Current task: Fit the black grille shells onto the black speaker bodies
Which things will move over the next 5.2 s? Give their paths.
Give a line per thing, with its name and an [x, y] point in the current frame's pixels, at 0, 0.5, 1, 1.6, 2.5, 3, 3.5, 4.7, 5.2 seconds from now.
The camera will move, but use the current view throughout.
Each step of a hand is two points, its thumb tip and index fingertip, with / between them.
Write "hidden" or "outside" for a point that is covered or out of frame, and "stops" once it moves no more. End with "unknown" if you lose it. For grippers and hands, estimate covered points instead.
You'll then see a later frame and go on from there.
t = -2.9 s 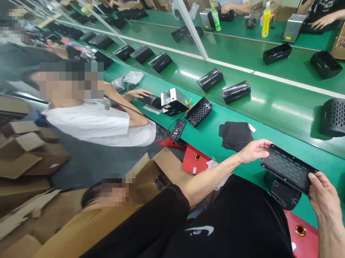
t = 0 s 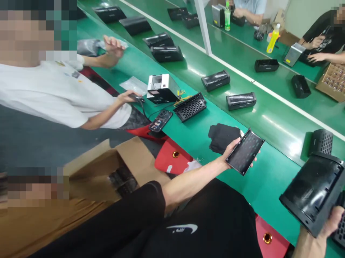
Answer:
black perforated grille shell: [245, 151] [267, 159] [268, 155] [270, 150] hidden hidden hidden [305, 137] hidden
black speaker body: [314, 192] [288, 171] [282, 165] [286, 158] [306, 174] [286, 178] [284, 175] [303, 138] hidden
left hand: [241, 138]/[258, 148] [271, 151]/[280, 152] [276, 152]/[285, 148] [281, 152]/[275, 134] [268, 157]/[278, 158] [268, 173]/[273, 145] [267, 162]/[268, 144] [263, 150]/[258, 149] [228, 144]/[227, 146]
right hand: [335, 203]/[320, 183] [289, 166]/[312, 154] [283, 157]/[308, 147] [279, 178]/[315, 174] [281, 185]/[300, 168] [286, 192]/[307, 170] unknown

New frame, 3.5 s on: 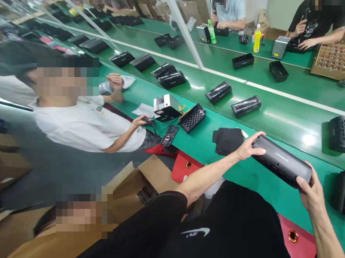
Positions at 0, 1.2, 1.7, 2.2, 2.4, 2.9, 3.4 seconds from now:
black perforated grille shell: hidden [305, 121] hidden hidden hidden hidden [308, 133]
black speaker body: [282, 161] [305, 122] hidden hidden hidden hidden [309, 134]
black mesh cloth sheet: hidden hidden hidden hidden [233, 141] [235, 143] [262, 167]
left hand: [265, 152]/[266, 136] [264, 143]/[261, 143] [232, 145]/[231, 146] [229, 139]/[226, 139] [229, 137]/[228, 139] [240, 149]/[240, 153] [253, 150]/[259, 157]

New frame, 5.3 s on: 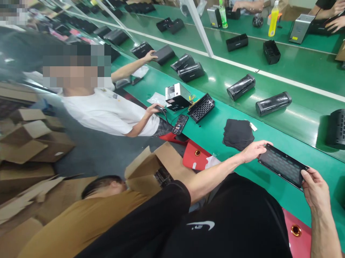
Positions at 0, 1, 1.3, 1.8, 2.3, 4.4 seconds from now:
black speaker body: [273, 104] [273, 104] [273, 104] [273, 104] [273, 104] [303, 137]
black perforated grille shell: [284, 166] [283, 166] [284, 165] [284, 165] [276, 147] hidden
black mesh cloth sheet: [284, 167] [283, 167] [284, 166] [284, 165] [276, 147] hidden
left hand: [269, 152]/[274, 146] [266, 158]/[274, 145] [268, 157]/[275, 145] [265, 140]/[273, 145] [262, 130]/[277, 153] [286, 136]/[300, 134]
right hand: [301, 170]/[306, 171] [302, 170]/[306, 170] [303, 168]/[307, 169] [304, 165]/[307, 165] [292, 138]/[291, 138] [292, 145]/[326, 123]

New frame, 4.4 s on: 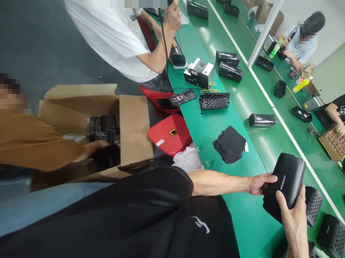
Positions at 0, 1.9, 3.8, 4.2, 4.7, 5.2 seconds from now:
black speaker body: [284, 186] [302, 195] [269, 204] [255, 198] [266, 188] [272, 185]
black perforated grille shell: hidden [281, 196] [260, 208] [256, 199] [268, 188] [273, 186]
left hand: [277, 180]/[283, 183] [280, 180]/[287, 200] [266, 190]/[270, 170] [261, 184]/[259, 168] [272, 174]/[267, 162] [277, 173]/[279, 164]
right hand: [277, 190]/[302, 185] [281, 209]/[305, 193] [277, 225]/[285, 216] [265, 215]/[263, 210] [272, 204]/[267, 199] [273, 202]/[271, 199]

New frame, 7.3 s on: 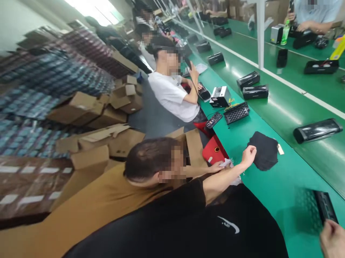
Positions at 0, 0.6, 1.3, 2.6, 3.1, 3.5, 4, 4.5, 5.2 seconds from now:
black perforated grille shell: [322, 210] [280, 174] [280, 174] [322, 216] [332, 229] [333, 229] [336, 234] [335, 232] [332, 226]
black mesh cloth sheet: [263, 150] [266, 151] [290, 175] [309, 217] [318, 225] stops
left hand: [256, 151]/[257, 150] [259, 144]/[254, 137] [285, 169]/[292, 168] [314, 198]/[310, 192] [312, 198]/[308, 189] [310, 194]/[307, 188] [307, 198]/[308, 188] [305, 200]/[308, 189] [301, 197]/[307, 187]
right hand: [324, 219]/[324, 225] [264, 143]/[267, 147] unknown

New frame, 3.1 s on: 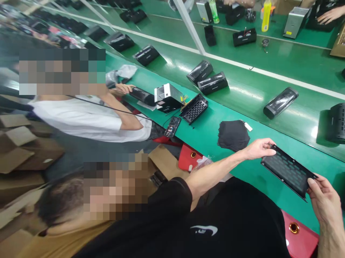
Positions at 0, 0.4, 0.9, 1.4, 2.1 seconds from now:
left hand: [278, 154]/[275, 148] [276, 152]/[274, 148] [275, 156]/[275, 148] [274, 158]/[274, 148] [271, 157]/[274, 147]

